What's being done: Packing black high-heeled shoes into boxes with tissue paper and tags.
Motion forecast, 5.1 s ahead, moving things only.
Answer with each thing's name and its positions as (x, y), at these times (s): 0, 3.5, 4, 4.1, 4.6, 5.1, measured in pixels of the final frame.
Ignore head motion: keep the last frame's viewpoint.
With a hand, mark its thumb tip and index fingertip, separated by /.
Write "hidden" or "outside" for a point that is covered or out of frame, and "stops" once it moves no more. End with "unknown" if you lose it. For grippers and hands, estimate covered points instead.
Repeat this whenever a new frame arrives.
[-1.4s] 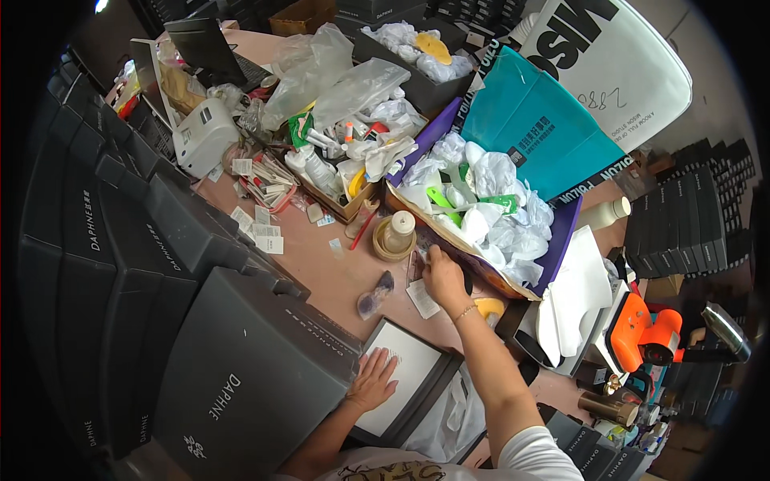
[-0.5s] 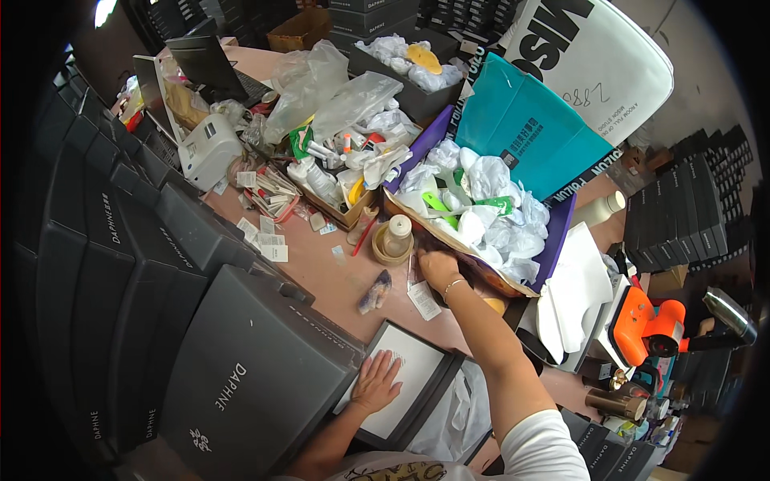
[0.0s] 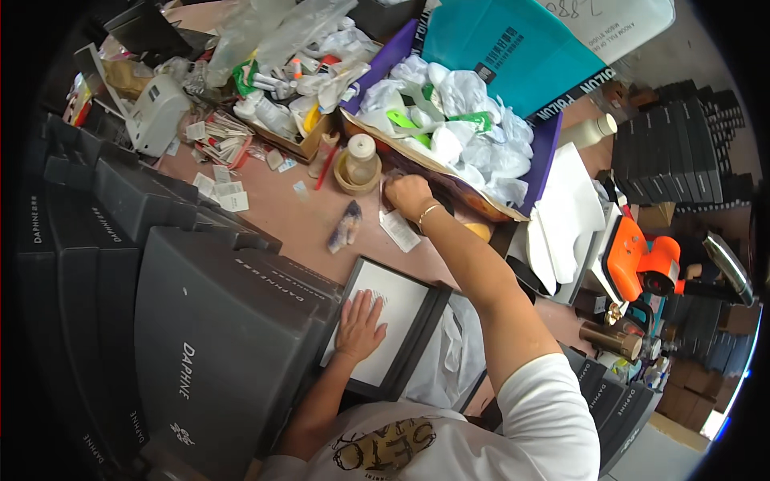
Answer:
bunch of white paper tags: hidden hidden (218, 132) (225, 127) (396, 251) (463, 354)
right hand: (396, 195)/(396, 190) (210, 132)/(211, 135) (207, 116)/(206, 106) (211, 112)/(209, 101) (380, 241)/(376, 235) (457, 351)/(458, 341)

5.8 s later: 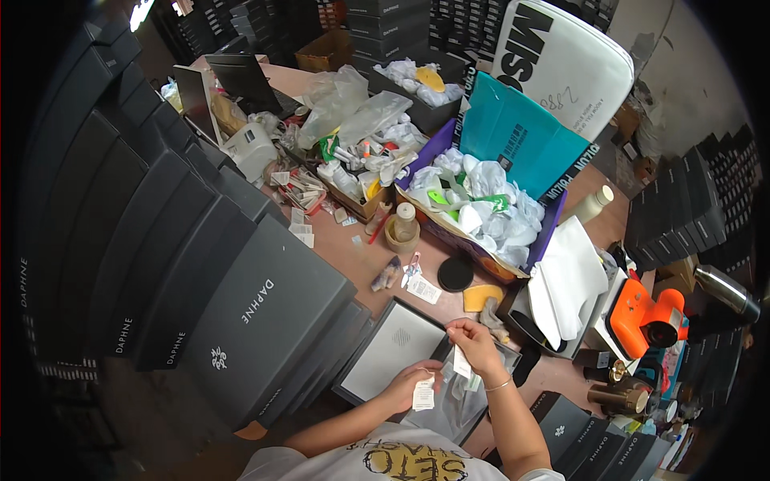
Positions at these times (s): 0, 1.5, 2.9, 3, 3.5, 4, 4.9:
dark gray DAPHNE shoebox lid: (390, 355) (390, 355) (390, 355) (390, 355) (398, 354) (403, 391) (450, 412)
bunch of white paper tags: (463, 363) (330, 223) hidden hidden hidden hidden hidden
single white paper tag: (423, 394) hidden (451, 377) (449, 382) (438, 406) (438, 406) hidden
left hand: (428, 375)/(440, 367) (396, 395)/(397, 389) (430, 389)/(438, 375) (432, 400)/(438, 390) (402, 397)/(400, 382) (359, 415)/(376, 394) (410, 418)/(412, 408)
right hand: (448, 331)/(446, 329) (427, 296)/(432, 285) (453, 435)/(470, 416) (453, 439)/(469, 420) (449, 445)/(466, 428) (452, 463)/(473, 448) (455, 445)/(471, 434)

